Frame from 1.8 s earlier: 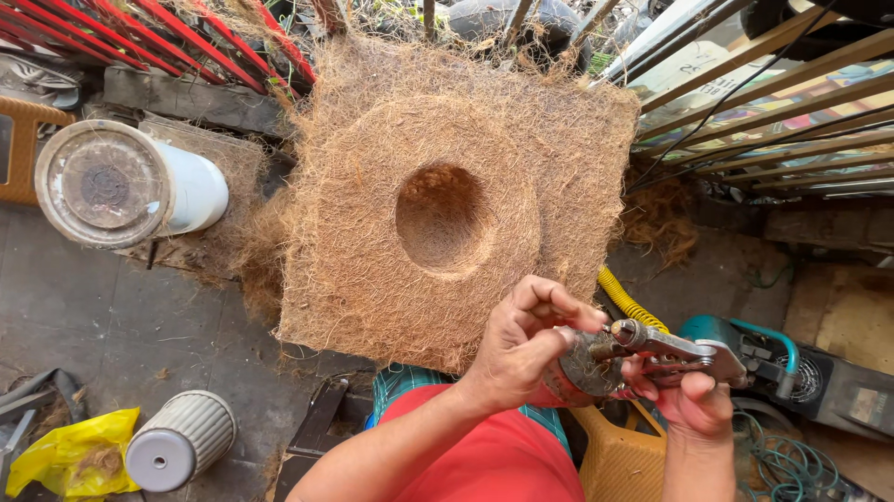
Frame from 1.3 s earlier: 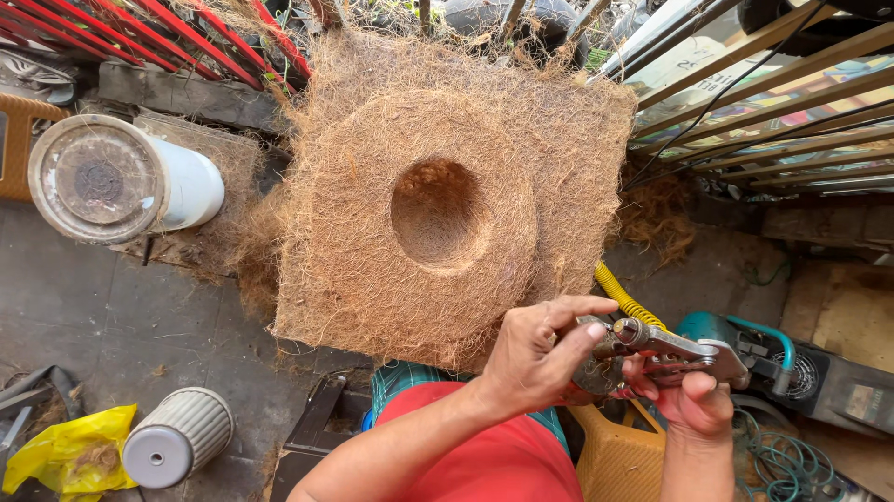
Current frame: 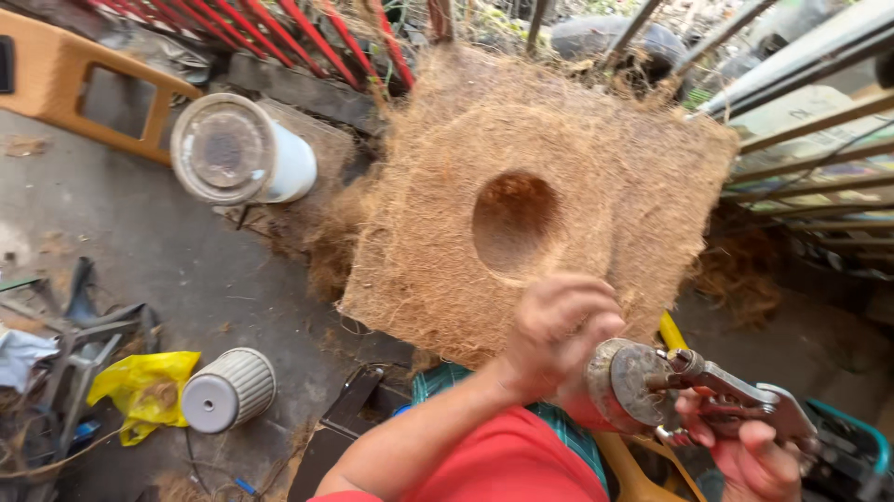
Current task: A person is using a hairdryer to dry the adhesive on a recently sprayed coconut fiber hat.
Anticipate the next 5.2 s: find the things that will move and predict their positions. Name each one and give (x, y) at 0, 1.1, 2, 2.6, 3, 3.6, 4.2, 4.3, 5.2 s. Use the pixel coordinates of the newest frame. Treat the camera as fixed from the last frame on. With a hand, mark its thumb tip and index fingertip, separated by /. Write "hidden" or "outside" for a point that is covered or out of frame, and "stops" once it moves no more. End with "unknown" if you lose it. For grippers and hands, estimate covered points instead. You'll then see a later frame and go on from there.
coconut fiber hat: (506, 223) (506, 223) (506, 223) (514, 231) (508, 222) (522, 223) (507, 206) (505, 204) (520, 197)
metal spray gun: (664, 385) (626, 388) (629, 391) (633, 374) (641, 382) (655, 379) (622, 352) (612, 346) (589, 305)
left hand: (622, 319)/(616, 312) (520, 123)/(513, 131) (591, 93)/(589, 87) (438, 218)/(433, 180) (414, 196)/(416, 189) (458, 242)/(459, 208) (432, 173)/(435, 128) (427, 170)/(433, 126) (447, 161)/(468, 113)
right hand: (760, 426)/(698, 380) (693, 425)/(655, 386) (676, 422)/(643, 382) (664, 399)/(647, 367) (670, 406)/(651, 376) (675, 422)/(654, 395) (621, 379)/(622, 345) (607, 372)/(608, 342) (570, 320)/(575, 301)

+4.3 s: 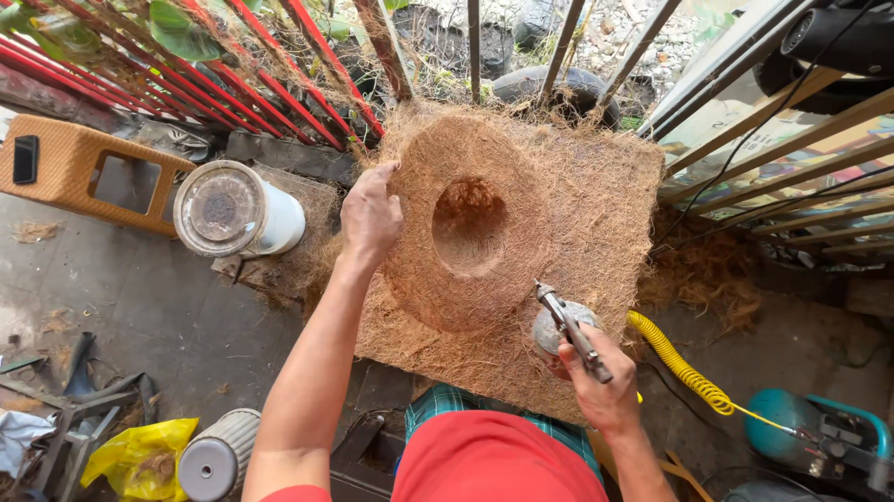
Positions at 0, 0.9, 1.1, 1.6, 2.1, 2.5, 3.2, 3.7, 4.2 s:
coconut fiber hat: (467, 224) (475, 213) (475, 183) (461, 202) stops
metal spray gun: (566, 329) (539, 294) (550, 281) (545, 274) (569, 268) (563, 281) (567, 316) (587, 340) (602, 337)
left hand: (391, 197)/(392, 160) (403, 184)/(415, 144) (406, 160)/(409, 118) (385, 197)/(375, 161) (383, 201)/(374, 166) (384, 198)/(374, 162) (383, 196)/(374, 162) (383, 196)/(374, 160) (393, 195)/(373, 161)
right hand: (562, 350)/(564, 328) (522, 307)/(529, 294) (535, 297)/(541, 278) (522, 291)/(529, 279) (548, 279)/(554, 275) (543, 297)/(548, 291) (557, 343)/(556, 322) (569, 366)/(571, 346) (579, 357)/(583, 341)

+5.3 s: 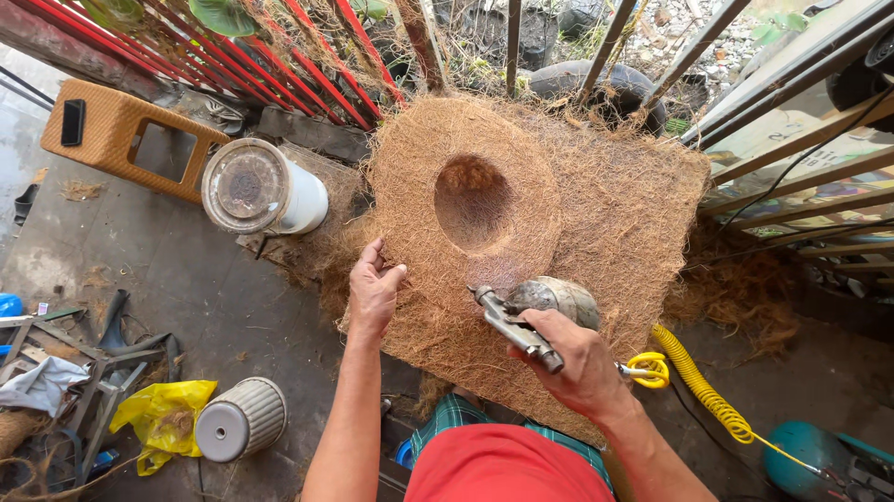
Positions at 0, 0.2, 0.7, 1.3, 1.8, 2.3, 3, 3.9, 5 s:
coconut fiber hat: (468, 204) (469, 202) (469, 199) (469, 197) (466, 202) (464, 203) (450, 221) (449, 219) (443, 200)
metal spray gun: (535, 314) (538, 305) (510, 276) (519, 257) (583, 267) (619, 316) (609, 322) (602, 365) (603, 310)
left hand: (403, 267)/(382, 235) (403, 266)/(384, 232) (400, 268)/(386, 231) (399, 265)/(386, 230) (452, 295)/(432, 283) (372, 225)/(363, 196) (377, 227)/(369, 205) (376, 226)/(372, 201) (397, 264)/(383, 221)
right hand: (510, 352)/(516, 321) (510, 333)/(519, 307) (482, 291)/(496, 279) (493, 269)/(505, 264) (564, 276)/(569, 273) (602, 341)/(608, 310) (584, 340)/(594, 326) (574, 393)/(581, 369) (585, 333)/(592, 306)

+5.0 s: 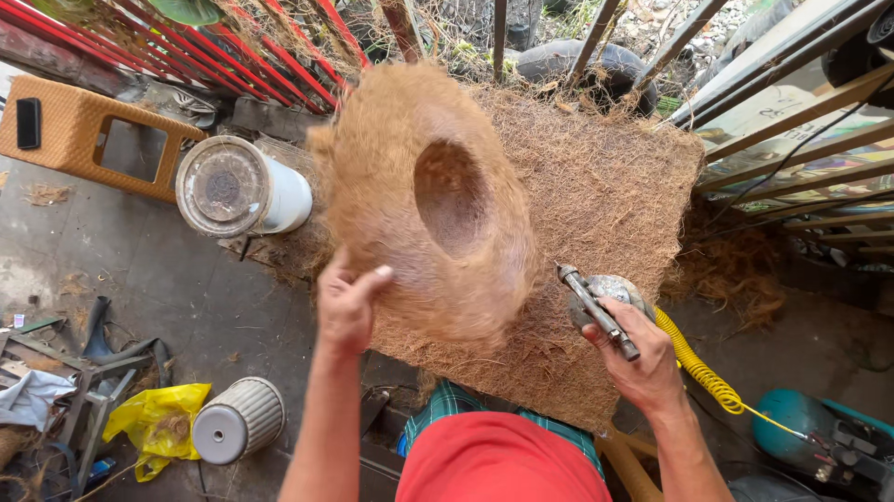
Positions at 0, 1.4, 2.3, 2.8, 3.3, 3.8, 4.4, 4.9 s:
metal spray gun: (605, 307) (588, 319) (550, 225) (557, 222) (501, 252) (588, 291) (560, 358) (579, 359)
left hand: (391, 270)/(374, 225) (363, 242)/(348, 217) (367, 242)/(356, 211) (356, 237)/(341, 206) (342, 228)/(343, 202) (349, 243)/(334, 211) (361, 168)/(343, 143) (432, 328)/(384, 320)
right hand: (587, 331)/(593, 303) (559, 334)/(569, 326) (535, 235)/(551, 238) (539, 228)/(554, 232) (481, 275)/(489, 262) (571, 302)/(580, 294) (548, 383)/(555, 358) (571, 376)/(587, 354)

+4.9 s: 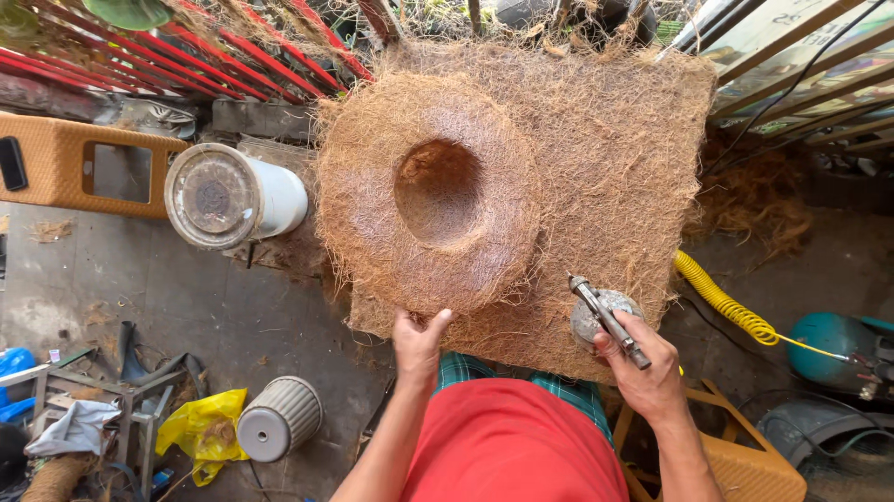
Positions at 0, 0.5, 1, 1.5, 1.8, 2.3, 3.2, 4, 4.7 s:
coconut fiber hat: (432, 192) (415, 146) (439, 184) (437, 180) (437, 179) (435, 177) (435, 172) (462, 198) (530, 178)
metal spray gun: (605, 319) (622, 310) (585, 285) (547, 207) (574, 205) (525, 223) (549, 204) (718, 213) outside
left hand: (448, 309)/(398, 307) (382, 240)/(377, 208) (359, 205)/(330, 169) (357, 225)/(339, 193) (359, 225)/(340, 190) (360, 223)/(342, 188) (360, 220)/(343, 183) (383, 216)/(387, 177) (463, 159)/(476, 119)
right hand: (599, 339)/(612, 313) (622, 338)/(630, 308) (569, 312)/(573, 288) (517, 221)/(532, 218) (553, 217)/(571, 222) (493, 246)/(509, 237) (519, 215)/(532, 203) (791, 230)/(793, 180) outside

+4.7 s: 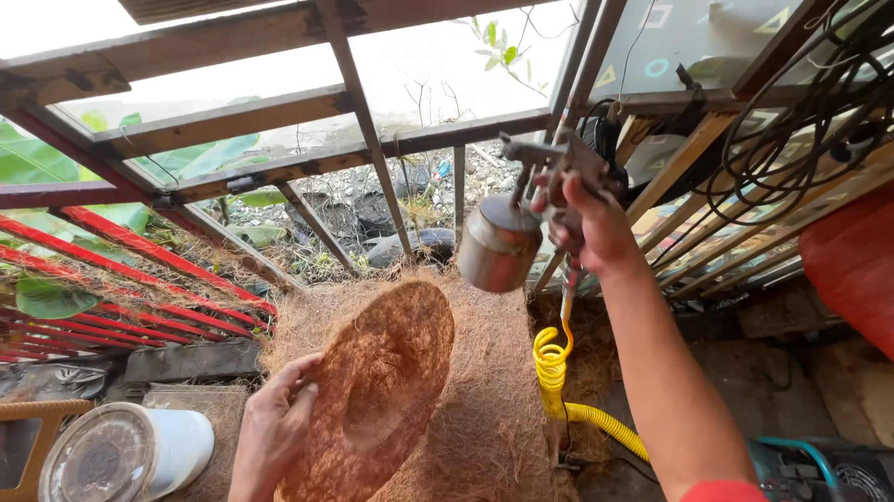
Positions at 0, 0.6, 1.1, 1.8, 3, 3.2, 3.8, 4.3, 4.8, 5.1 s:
coconut fiber hat: (372, 390) (407, 358) (423, 353) (430, 352) (456, 427) (459, 437) (416, 427) (399, 447) (405, 443) (403, 450)
metal spray gun: (520, 212) (495, 146) (492, 146) (506, 175) stops
black hairdryer: (603, 151) (603, 151) (603, 151) (603, 151) (829, 105) (803, 127) (572, 439) (510, 458) (505, 472) (506, 477)
left hand: (312, 387)/(323, 354) (363, 359)/(369, 331) (389, 334)/(404, 312) (395, 340)/(415, 317) (392, 432)/(410, 406) (373, 452)/(383, 417) (339, 486)/(321, 466) outside/(311, 480) (327, 500)/(324, 487) (315, 481)/(341, 472)
right hand: (568, 179)/(542, 187) (536, 98)/(504, 115) (523, 103)/(499, 115) (615, 152)/(577, 156) (801, 67)/(740, 74) (745, 182)/(727, 152) outside/(596, 495) outside outside outside

